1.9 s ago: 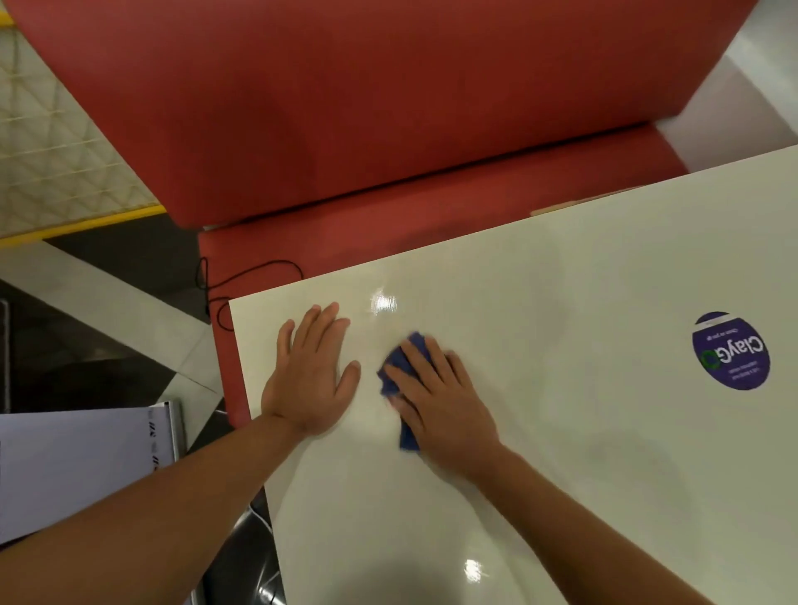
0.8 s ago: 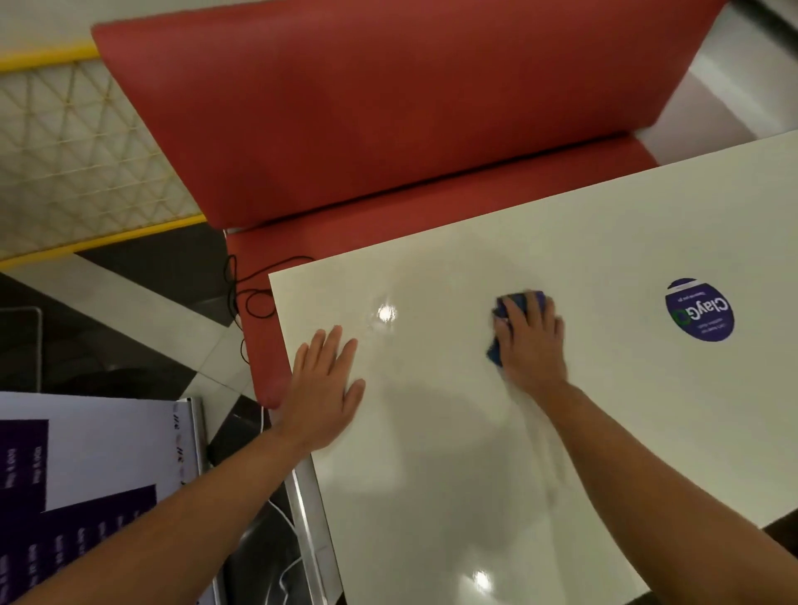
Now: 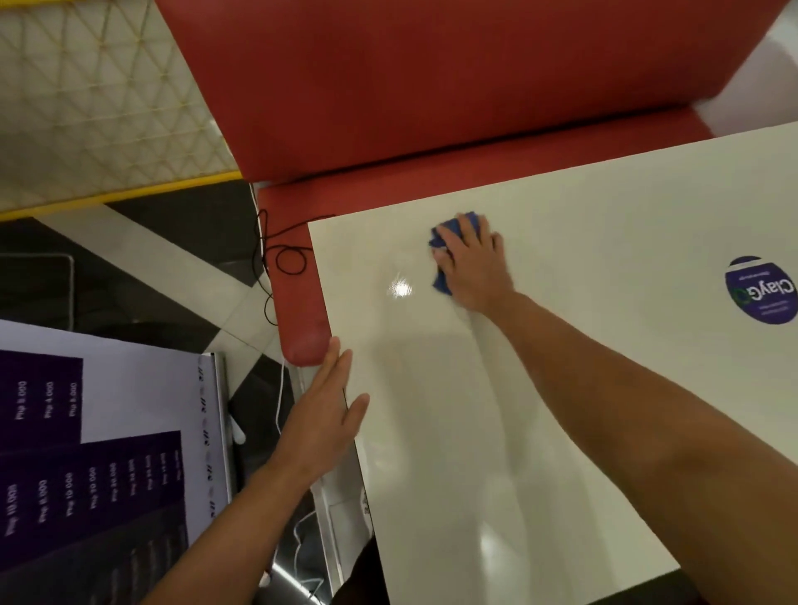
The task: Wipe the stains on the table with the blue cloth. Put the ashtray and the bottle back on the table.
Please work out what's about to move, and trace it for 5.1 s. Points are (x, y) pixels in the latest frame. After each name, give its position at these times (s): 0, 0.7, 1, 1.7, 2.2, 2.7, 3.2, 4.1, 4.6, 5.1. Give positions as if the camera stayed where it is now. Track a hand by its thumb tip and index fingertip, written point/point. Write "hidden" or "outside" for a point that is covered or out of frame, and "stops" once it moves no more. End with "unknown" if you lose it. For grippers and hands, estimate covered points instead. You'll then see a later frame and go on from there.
blue cloth: (454, 247) (466, 325) (399, 494) (433, 576) (563, 421) (724, 461) (586, 496) (552, 543) (725, 553) outside
left hand: (368, 395)/(349, 346) (358, 438)/(350, 394) (349, 412)/(352, 377) (410, 422)/(398, 388) (490, 461)/(487, 416) (525, 470)/(509, 414) (506, 465)/(508, 411) (461, 508)/(464, 443) (617, 540)/(610, 474) outside
right hand: (442, 255)/(442, 238) (451, 333)/(449, 312) (395, 520)/(376, 489) outside/(416, 567) (561, 434)/(553, 405) (729, 465)/(712, 426) (595, 522)/(571, 486) (565, 579)/(537, 539) (747, 556)/(714, 513) outside

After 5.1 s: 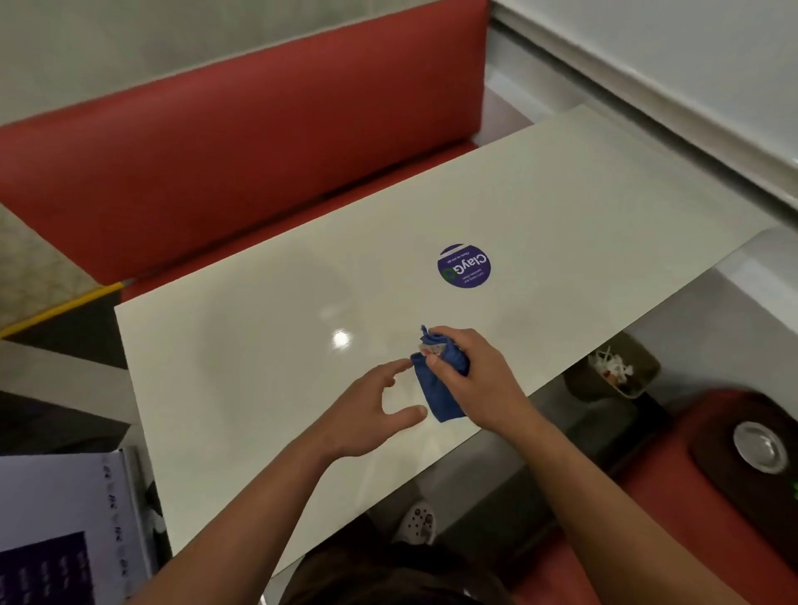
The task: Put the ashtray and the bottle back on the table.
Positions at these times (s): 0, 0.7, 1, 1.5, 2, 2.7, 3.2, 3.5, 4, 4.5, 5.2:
blue cloth: (440, 378) (562, 338) (614, 311) (701, 269) (746, 288) (778, 301) (780, 309) (796, 301) (789, 298) stops
round metal ashtray: (761, 447) (761, 447) (761, 447) (761, 447) (761, 447) (761, 447) (761, 447) (761, 447) (761, 447) (762, 448) (757, 419)
left hand: (424, 406)/(411, 355) (568, 345)/(569, 323) (633, 294)/(625, 288) (716, 242)/(706, 242) (750, 260)/(731, 255) (775, 269)/(766, 269) (782, 274)/(777, 268) (795, 276)/(792, 273) outside (775, 427)/(772, 425) (780, 394)/(770, 394)
right hand: (431, 359)/(431, 331) (582, 299)/(582, 296) (657, 269)/(654, 283) (760, 239)/(754, 252) outside outside outside outside outside (762, 465)/(763, 470) (768, 441)/(771, 439)

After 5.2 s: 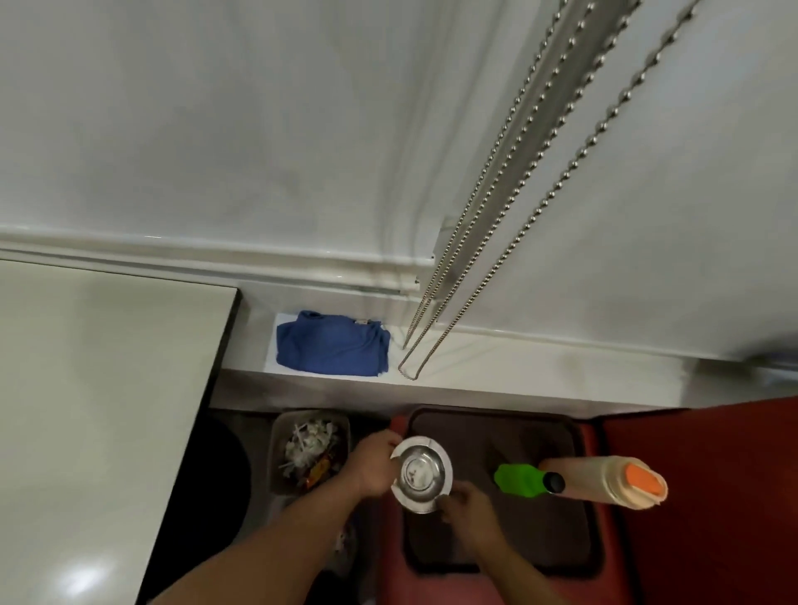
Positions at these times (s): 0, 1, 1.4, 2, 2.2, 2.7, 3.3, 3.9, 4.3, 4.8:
round metal ashtray: (420, 474) outside outside outside stops
green bottle with black cap: (526, 480) (526, 480) (526, 480) (526, 480) (526, 480) (526, 480) (534, 488) (513, 473) (457, 460) (242, 483)
peach water bottle with orange lid: (605, 480) (605, 480) (605, 480) (605, 480) (605, 480) (605, 480) (600, 475) (593, 479) (577, 493) (457, 568)
left hand: (407, 461)/(404, 456) outside outside outside/(20, 577) (241, 525)/(239, 478) (521, 483)/(517, 451) (564, 507)/(556, 459) (525, 476)/(534, 470) (461, 468)/(474, 452) (214, 508)/(228, 465)
right hand: (439, 508)/(440, 502) outside/(16, 573) outside (249, 573)/(261, 516) (437, 498)/(438, 456) (677, 476)/(681, 445) (612, 492)/(636, 456) (591, 490)/(622, 468) (577, 504)/(604, 471) outside/(460, 520)

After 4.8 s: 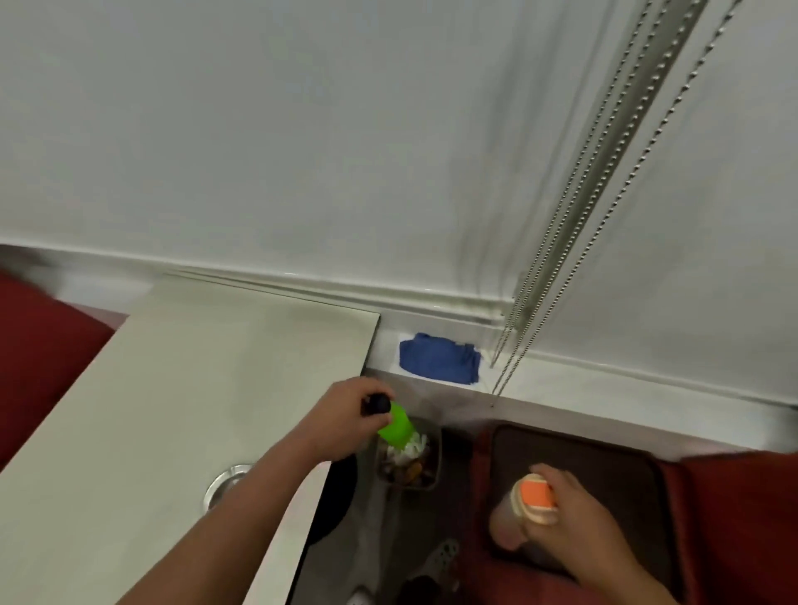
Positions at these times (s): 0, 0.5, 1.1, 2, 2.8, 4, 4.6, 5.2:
round metal ashtray: (227, 489) (227, 489) (227, 489) (227, 489) (227, 489) (230, 508) outside outside
green bottle with black cap: (391, 422) (248, 436) (231, 433) stops
peach water bottle with orange lid: (522, 510) (360, 458) (267, 411) (292, 390) (300, 383) stops
left hand: (387, 419)/(393, 400) (228, 428)/(233, 411) (209, 420)/(214, 404) (216, 421)/(218, 403) (176, 444)/(171, 410) (201, 535)/(195, 526) outside outside
right hand: (521, 534)/(526, 474) (328, 490)/(325, 446) (223, 431)/(210, 376) (251, 402)/(244, 356) (204, 402)/(197, 348) (251, 500)/(259, 467) outside outside

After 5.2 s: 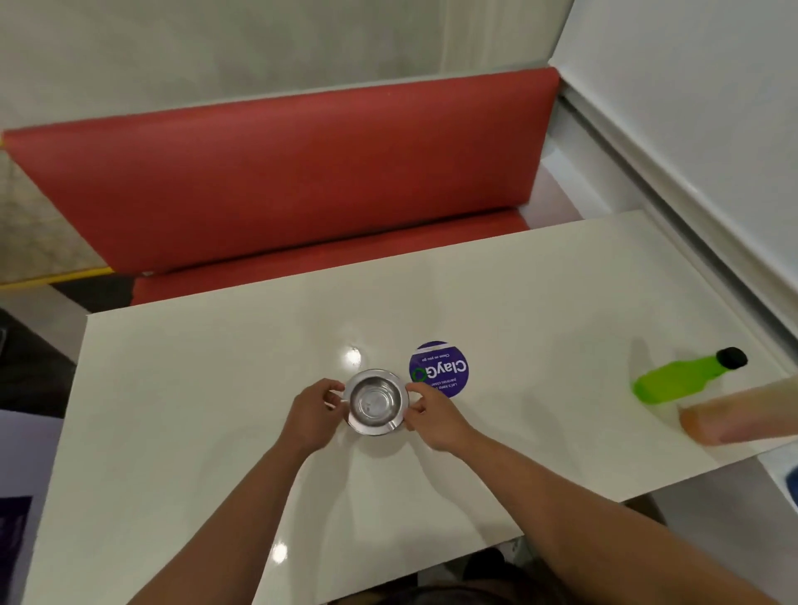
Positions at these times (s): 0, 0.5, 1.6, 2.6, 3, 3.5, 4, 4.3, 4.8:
round metal ashtray: (375, 402) (353, 392) stops
green bottle with black cap: (683, 378) (683, 378) (683, 378) (687, 382) (576, 360) (414, 345) (413, 339) (409, 327) (407, 327)
peach water bottle with orange lid: (748, 417) (748, 417) (748, 417) (758, 408) (698, 386) (516, 334) (458, 316) (448, 304) (442, 298)
left hand: (346, 406)/(344, 395) (320, 410)/(325, 395) (530, 357)/(532, 346) (710, 373)/(709, 364) (598, 349)/(597, 338) (423, 334)/(425, 317) (419, 327)/(420, 312) (416, 314)/(415, 300) (411, 311)/(410, 298)
right hand: (409, 415)/(403, 394) (385, 401)/(384, 402) (696, 361)/(694, 332) (794, 388)/outside (719, 370)/(748, 332) (522, 326)/(534, 280) (448, 302)/(461, 262) (435, 289)/(448, 250) (428, 282)/(441, 244)

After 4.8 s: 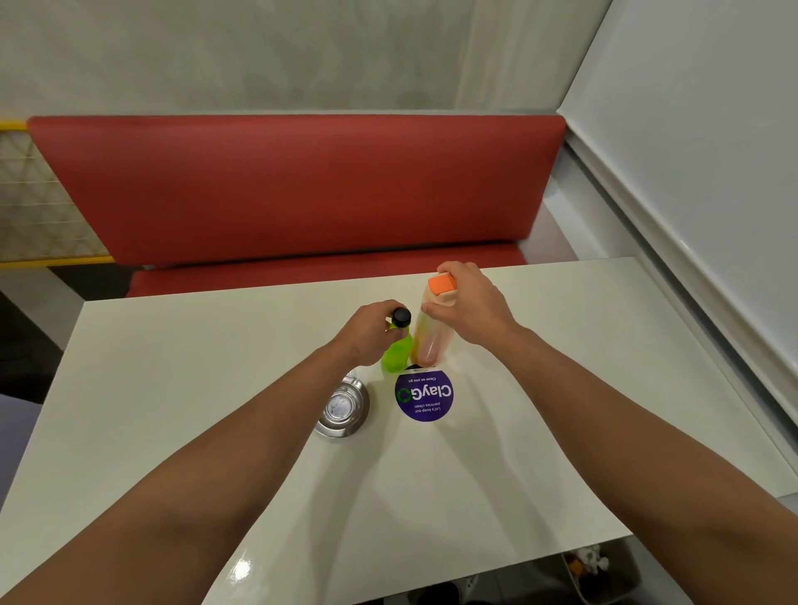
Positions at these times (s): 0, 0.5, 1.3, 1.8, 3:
left hand: (403, 332)/(404, 319) (403, 331)/(405, 316) (355, 352)/(350, 333) (320, 427)/(311, 402) (332, 416)/(326, 399)
right hand: (422, 305)/(439, 270) (430, 304)/(450, 271) (413, 327)/(421, 310) (364, 428)/(368, 419) (374, 415)/(377, 409)

